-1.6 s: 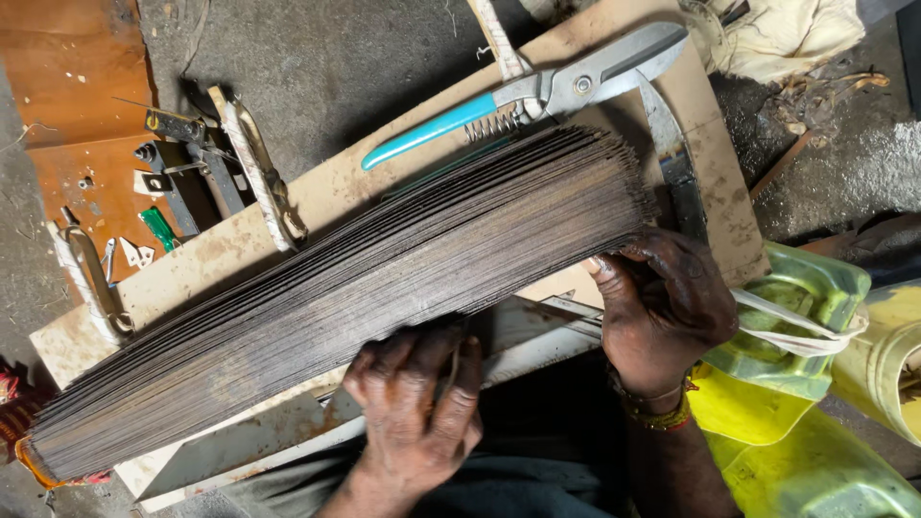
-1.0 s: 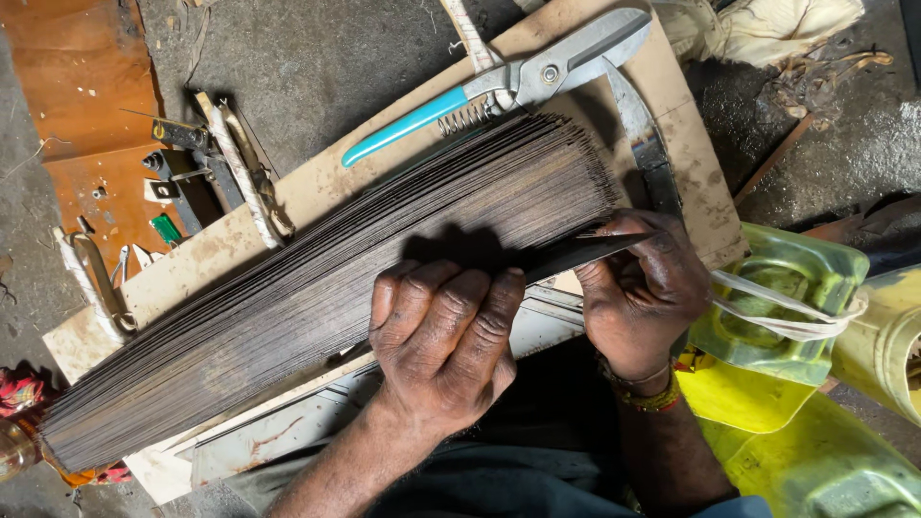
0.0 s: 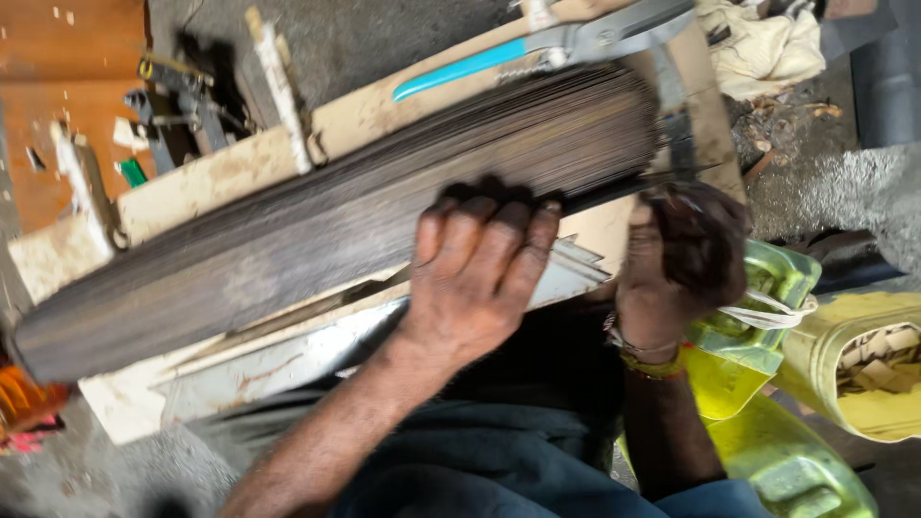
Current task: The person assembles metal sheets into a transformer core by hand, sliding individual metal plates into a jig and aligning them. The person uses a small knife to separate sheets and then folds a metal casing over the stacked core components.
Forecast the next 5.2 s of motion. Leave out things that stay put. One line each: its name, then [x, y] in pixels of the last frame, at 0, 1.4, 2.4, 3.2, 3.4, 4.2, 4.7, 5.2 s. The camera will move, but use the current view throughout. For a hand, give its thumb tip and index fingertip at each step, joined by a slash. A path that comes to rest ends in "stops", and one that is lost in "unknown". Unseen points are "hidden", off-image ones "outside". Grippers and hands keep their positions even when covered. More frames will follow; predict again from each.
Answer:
small knife with wrapped handle: [673, 115] hidden [693, 167] [474, 295] [466, 293] [397, 325] [551, 306] [566, 272]
thin mitred steel plate: [424, 263] [344, 306] [311, 317] [309, 315] [304, 316] [299, 323] [300, 321] [314, 317]
left hand: [520, 262]/[532, 219] [282, 331]/[271, 341] [282, 323]/[263, 341] [289, 326]/[279, 322] [286, 327]/[276, 321] [282, 344]/[270, 339] [284, 322]/[282, 345] [287, 341]/[283, 356]
right hand: [639, 206]/[673, 204] [580, 228]/[574, 216] [678, 208]/[696, 185] [483, 331]/[485, 327] [467, 322]/[471, 319] [402, 350]/[376, 345] [535, 318]/[519, 302] [545, 262]/[549, 241]

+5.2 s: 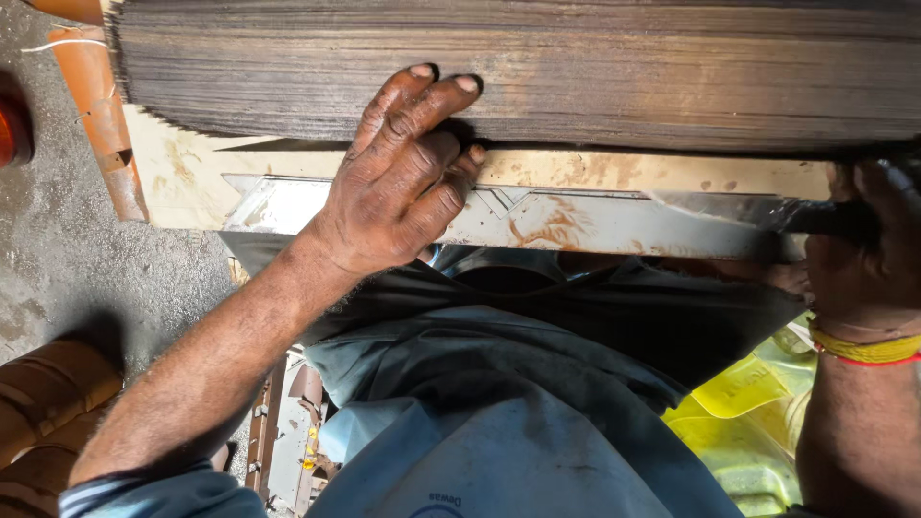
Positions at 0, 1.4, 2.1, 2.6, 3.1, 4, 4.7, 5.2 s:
small knife with wrapped handle: [784, 214] hidden outside outside outside hidden hidden hidden
thin notched steel plate: [530, 220] [530, 220] [530, 220] [513, 236] [453, 246] [254, 195] [239, 195] [252, 193]
left hand: [468, 163]/[461, 177] [339, 170]/[356, 160] [424, 276]/[432, 232] [479, 260]/[500, 200] [317, 293]/[331, 250] [205, 242]/[86, 193] [237, 246]/[147, 211] [209, 225]/[134, 177]
right hand: [804, 191]/[838, 168] [853, 169]/[911, 135] [537, 263]/[519, 202] [537, 260]/[522, 208] [608, 243]/[591, 234] [308, 195]/[297, 186] [251, 197]/[239, 186] [238, 198]/[245, 180]

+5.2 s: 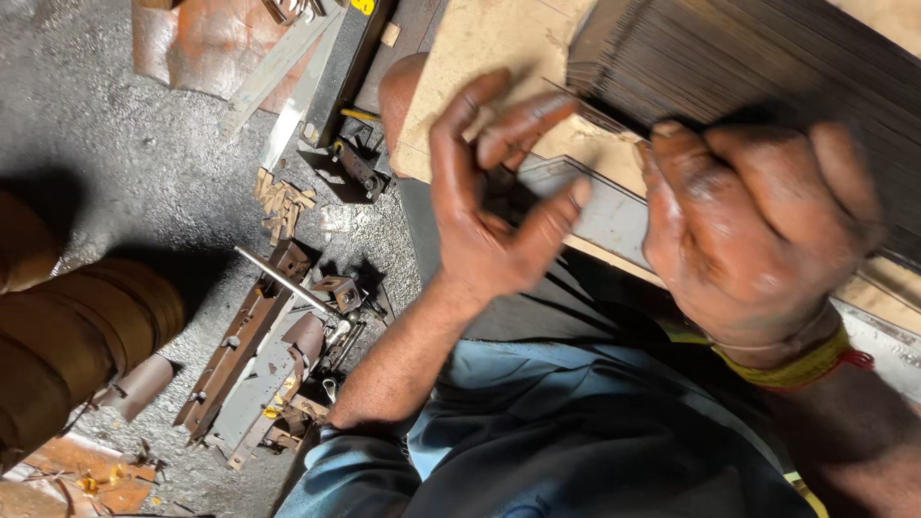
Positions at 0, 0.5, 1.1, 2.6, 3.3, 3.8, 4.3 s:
thin notched steel plate: [748, 184] [727, 220] [745, 203] [742, 207] [754, 207] hidden hidden
small bunch of notched steel plates: [616, 219] [616, 219] [616, 219] [616, 219] [616, 219] [636, 232] [638, 254]
left hand: [582, 179]/[502, 80] [585, 122]/[563, 89] [612, 135]/[574, 96] [697, 181]/[709, 185] [722, 190]/[752, 188] [699, 288]/[777, 219] [746, 304]/[806, 266]
right hand: [643, 165]/[669, 150] [907, 307]/outside outside outside outside [821, 325]/[883, 273] [836, 330]/[898, 300]

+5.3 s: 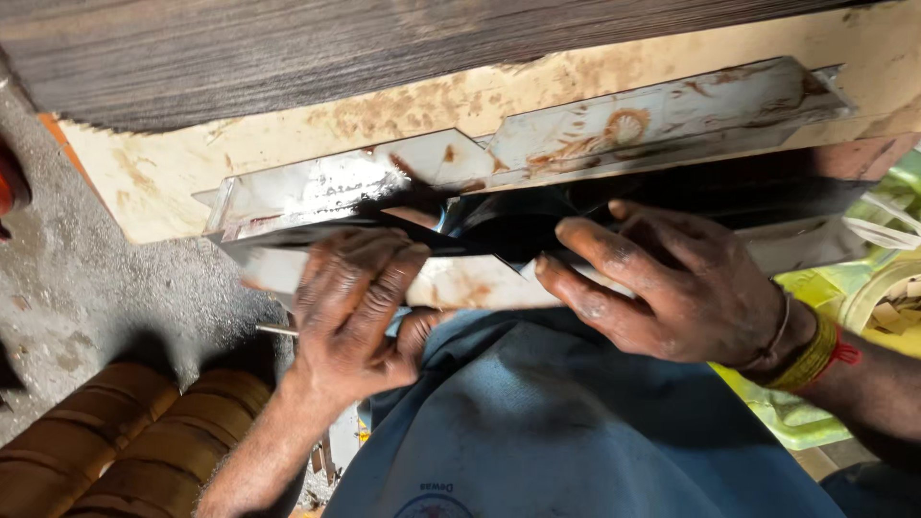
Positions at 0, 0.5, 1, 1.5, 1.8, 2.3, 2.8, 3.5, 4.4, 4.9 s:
small bunch of notched steel plates: [518, 286] [530, 322] [521, 326] [515, 318] [528, 309] [521, 305] [526, 305] [542, 248] [510, 173] [506, 159]
left hand: [449, 306]/[422, 251] [450, 346]/[452, 286] [444, 344]/[451, 312] [465, 343]/[481, 320] [479, 323]/[515, 287] [478, 324]/[511, 288] [440, 341]/[469, 266] [437, 269]/[440, 200] [420, 213]/[420, 138] [426, 216]/[415, 135]
right hand: [571, 289]/[545, 263] [568, 325]/[543, 298] [567, 333]/[550, 310] [561, 326]/[544, 300] [558, 321]/[545, 296] [577, 326]/[541, 280] [601, 333]/[557, 283] [612, 272]/[601, 224] [562, 196]/[539, 148] [566, 180]/[543, 125]

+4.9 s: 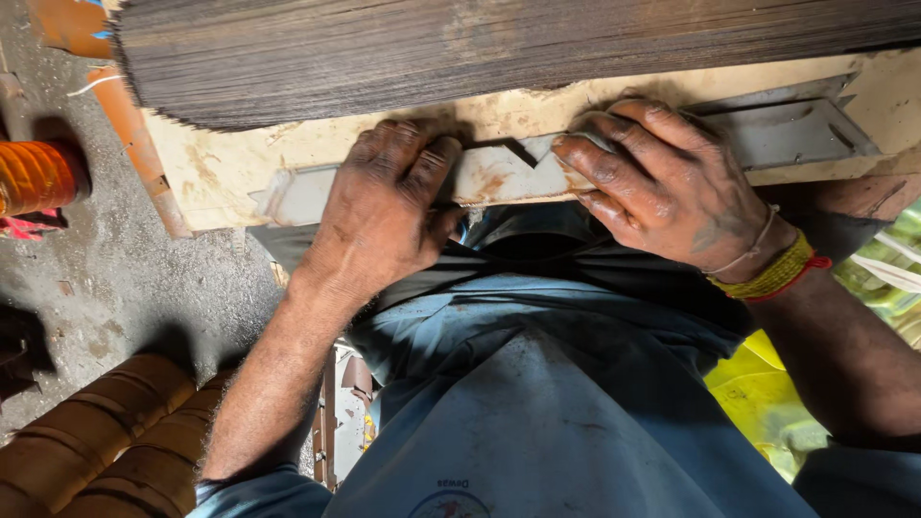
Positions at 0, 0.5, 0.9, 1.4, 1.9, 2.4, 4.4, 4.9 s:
small bunch of notched steel plates: [530, 173] [534, 368] [541, 303] stops
thin stack of rusty notched steel plates: [509, 179] [509, 179] [517, 175] [516, 193] [545, 166] [557, 165] hidden hidden
left hand: [452, 220]/[449, 146] [447, 378]/[465, 320] [456, 286]/[434, 213] [400, 226]/[413, 176] [417, 184]/[413, 144] [432, 183]/[414, 139] unknown
right hand: [584, 194]/[564, 142] [618, 387]/[575, 336] [610, 215]/[611, 128] [623, 203]/[598, 173] [640, 156]/[634, 120] [640, 158]/[624, 118] unknown

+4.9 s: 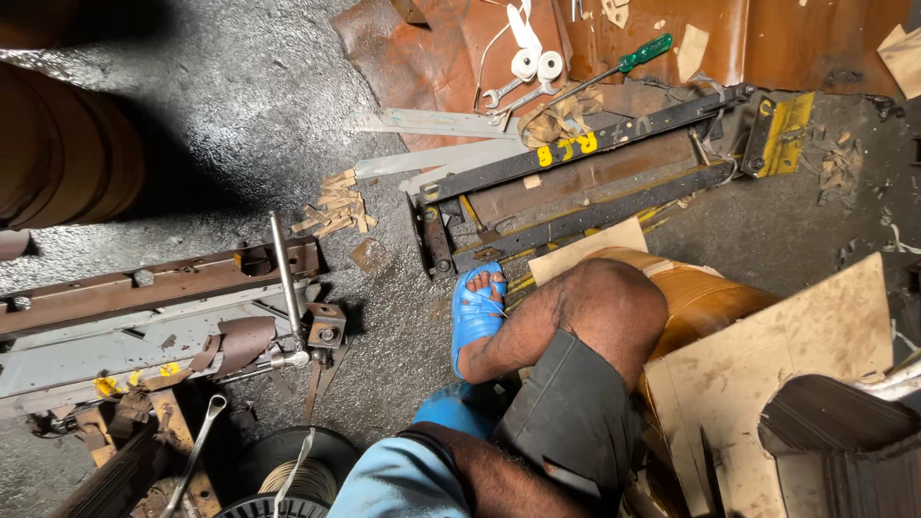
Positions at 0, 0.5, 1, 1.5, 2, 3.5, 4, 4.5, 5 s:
thin stack of rusty notched steel plates: hidden [734, 508] outside outside stops

